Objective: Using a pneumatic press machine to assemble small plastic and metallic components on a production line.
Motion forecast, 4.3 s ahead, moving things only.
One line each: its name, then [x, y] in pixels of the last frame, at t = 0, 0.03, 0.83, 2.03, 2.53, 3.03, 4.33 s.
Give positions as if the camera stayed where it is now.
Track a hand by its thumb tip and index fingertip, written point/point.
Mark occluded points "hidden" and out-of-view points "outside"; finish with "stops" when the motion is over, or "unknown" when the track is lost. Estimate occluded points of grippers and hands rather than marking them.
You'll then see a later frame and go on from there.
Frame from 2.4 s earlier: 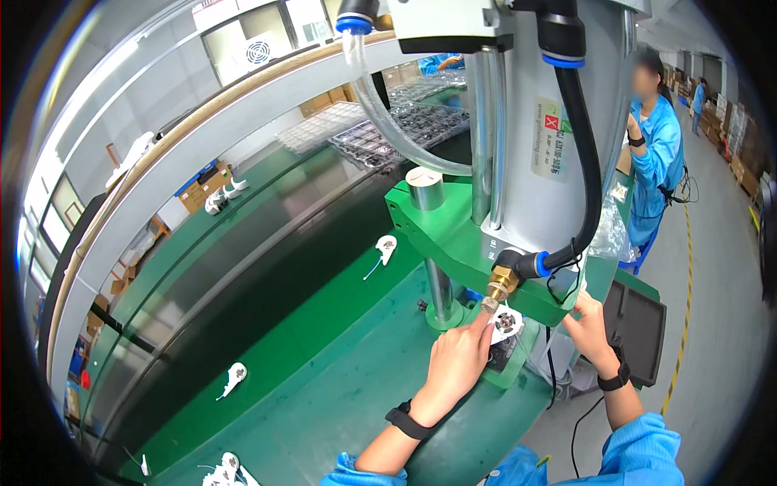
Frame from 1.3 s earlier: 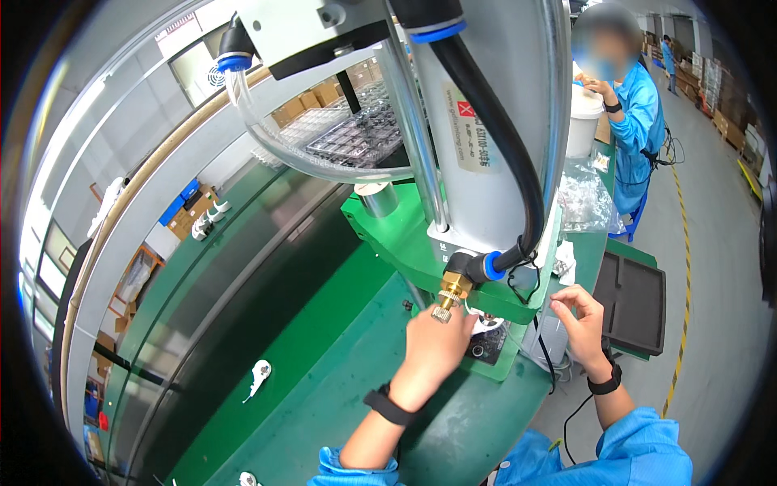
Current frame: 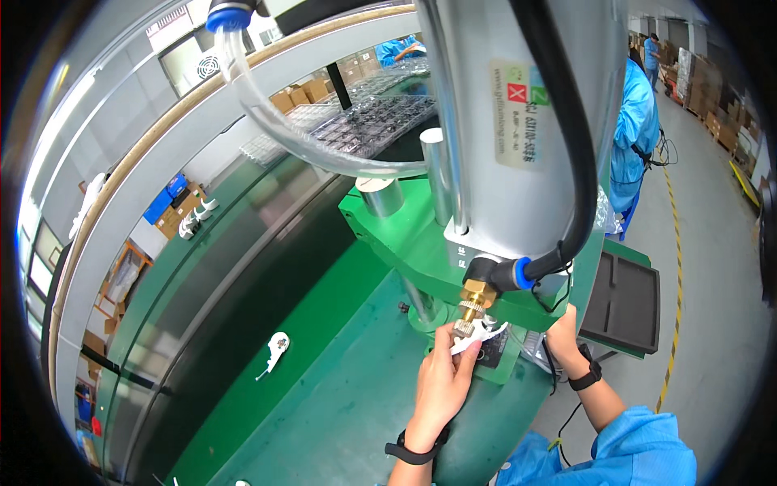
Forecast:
white plastic part with metal insert: [478, 334] [478, 335] [487, 321] [455, 387] [438, 446] [438, 398] [384, 402]
left hand: [475, 345]/[462, 331] [475, 346]/[462, 331] [480, 339]/[466, 331] [444, 413]/[427, 404] [411, 485]/[410, 471] [418, 440]/[408, 435] [314, 430]/[317, 412]
right hand: [531, 308]/[531, 303] [531, 308]/[531, 303] [516, 303]/[505, 281] [525, 358]/[525, 336] [471, 349]/[468, 333] [453, 334]/[458, 327] [525, 352]/[531, 341]

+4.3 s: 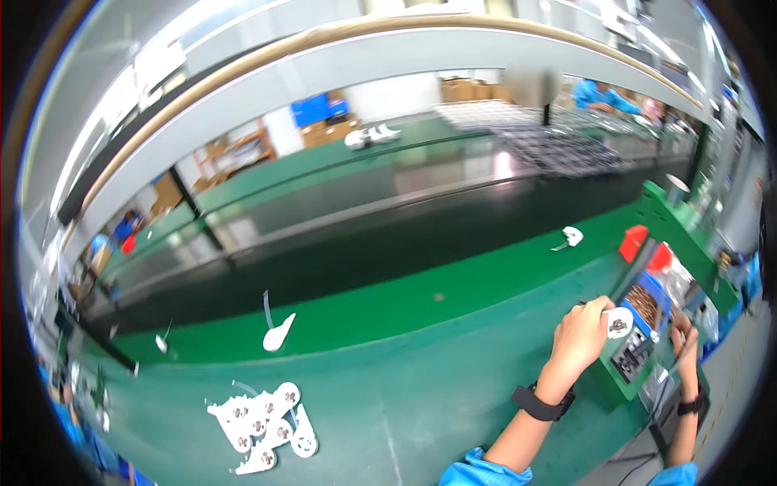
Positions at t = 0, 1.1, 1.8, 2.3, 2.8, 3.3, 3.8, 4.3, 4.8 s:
white plastic part with metal insert: [617, 322] [547, 252] stops
white plastic part with metal insert: [278, 334] hidden [315, 361] [668, 319] [685, 335] [678, 336] stops
left hand: [603, 311]/[605, 299] [317, 344]/[297, 340] [304, 341]/[297, 338] [613, 314]/[608, 298] [632, 336]/[631, 330] [631, 333]/[632, 327] [625, 341]/[620, 345] [631, 345]/[626, 348] [628, 342]/[627, 343]

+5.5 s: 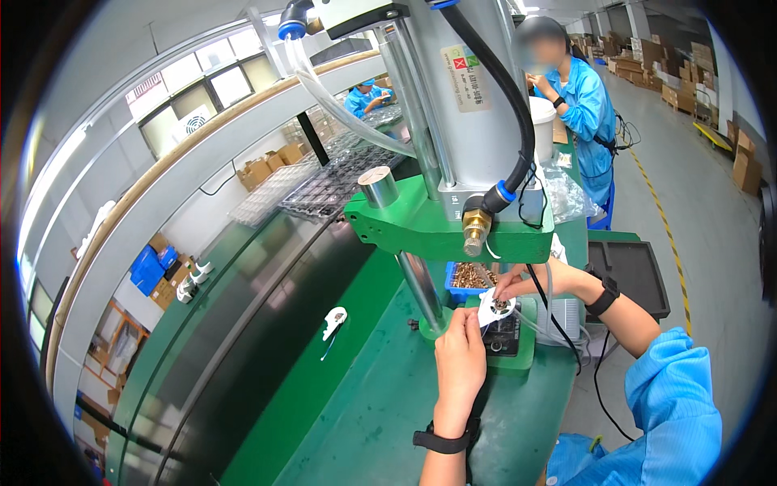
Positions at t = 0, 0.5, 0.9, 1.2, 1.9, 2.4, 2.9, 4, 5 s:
white plastic part with metal insert: [495, 306] [483, 315] [474, 321] [468, 325] [439, 334] [429, 357] [353, 419] [298, 372] [298, 372]
white plastic part with metal insert: [226, 474] [226, 474] [226, 474] [226, 474] [226, 474] [226, 474] [226, 474] [390, 479] [426, 432]
left hand: [474, 314]/[474, 313] [469, 319]/[471, 319] [466, 323]/[469, 325] [462, 325]/[466, 326] [448, 337]/[446, 341] [444, 346]/[442, 349] [398, 368]/[409, 364] [428, 380]/[426, 368] [452, 368]/[444, 358]
right hand: [504, 298]/[497, 293] [500, 309]/[494, 305] [499, 310]/[494, 305] [496, 315]/[488, 306] [525, 303]/[526, 283] [486, 299]/[475, 283] [485, 299]/[476, 288] [512, 308]/[509, 303] [518, 330]/[517, 326]

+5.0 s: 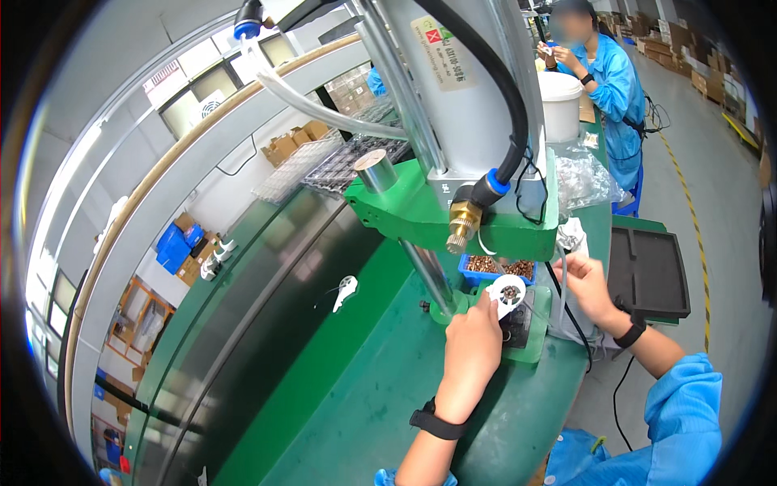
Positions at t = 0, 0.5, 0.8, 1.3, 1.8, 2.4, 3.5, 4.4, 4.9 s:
white plastic part with metal insert: [506, 294] [504, 302] [504, 301] [506, 298] [508, 296] [544, 271] [386, 372] [322, 347] [322, 347]
white plastic part with metal insert: [204, 449] [204, 449] [204, 449] [204, 449] [204, 449] [204, 449] [204, 449] [204, 449] [244, 411]
left hand: [495, 302]/[487, 296] [484, 312]/[482, 302] [486, 311]/[487, 302] [486, 309]/[490, 299] [486, 309]/[487, 302] [519, 300]/[506, 296] [348, 379]/[361, 373] [271, 407]/[246, 409] [263, 382]/[262, 386]
right hand: [556, 273]/[555, 269] [547, 286]/[549, 283] [555, 262]/[552, 257] [515, 284]/[511, 278] [524, 292]/[510, 275] [585, 253]/[587, 233] [513, 264]/[503, 253] [568, 260]/[572, 252] [584, 271]/[590, 266]

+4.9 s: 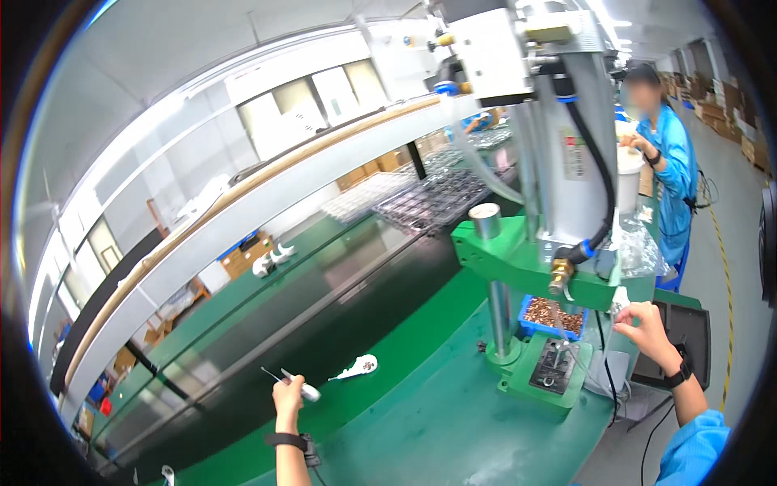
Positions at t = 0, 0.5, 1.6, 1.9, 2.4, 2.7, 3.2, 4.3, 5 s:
white plastic part with metal insert: [308, 391] [560, 330] [569, 333] [569, 334] [564, 337] [564, 339] [559, 339] [557, 343] [381, 369]
left hand: [305, 378]/[302, 382] [516, 345]/[516, 338] [548, 349]/[546, 351] [537, 349]/[531, 349] [538, 347]/[532, 353] [538, 351]/[532, 356] [541, 351]/[535, 355] [550, 349]/[544, 348] [373, 363]/[371, 363]
right hand: [617, 329]/[622, 325] [624, 342]/[629, 339] [602, 341]/[601, 338] [593, 352]/[592, 349] [601, 325]/[599, 318] [583, 338]/[580, 331] [566, 342]/[562, 330] [577, 330]/[576, 321] [591, 302]/[588, 296]

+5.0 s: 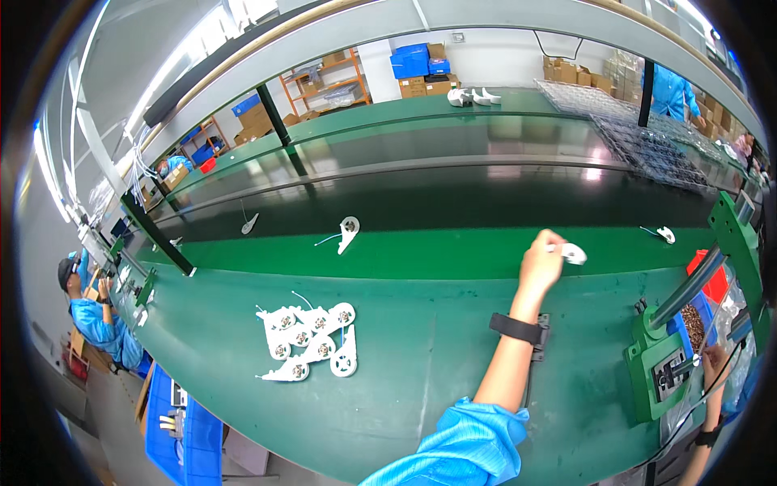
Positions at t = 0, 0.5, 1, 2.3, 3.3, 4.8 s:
white plastic part with metal insert: [341, 315] [349, 303] [356, 292] [512, 200] [700, 365] [699, 363]
left hand: [564, 243]/[559, 242] [393, 265]/[375, 248] [359, 284]/[349, 279] [482, 197]/[485, 194] [691, 380]/[696, 347] [682, 375]/[680, 356]
right hand: [706, 360]/[708, 353] [702, 375]/[704, 373] [692, 386]/[694, 383] [696, 411]/[701, 407] [696, 415]/[698, 414] [701, 368]/[704, 356]

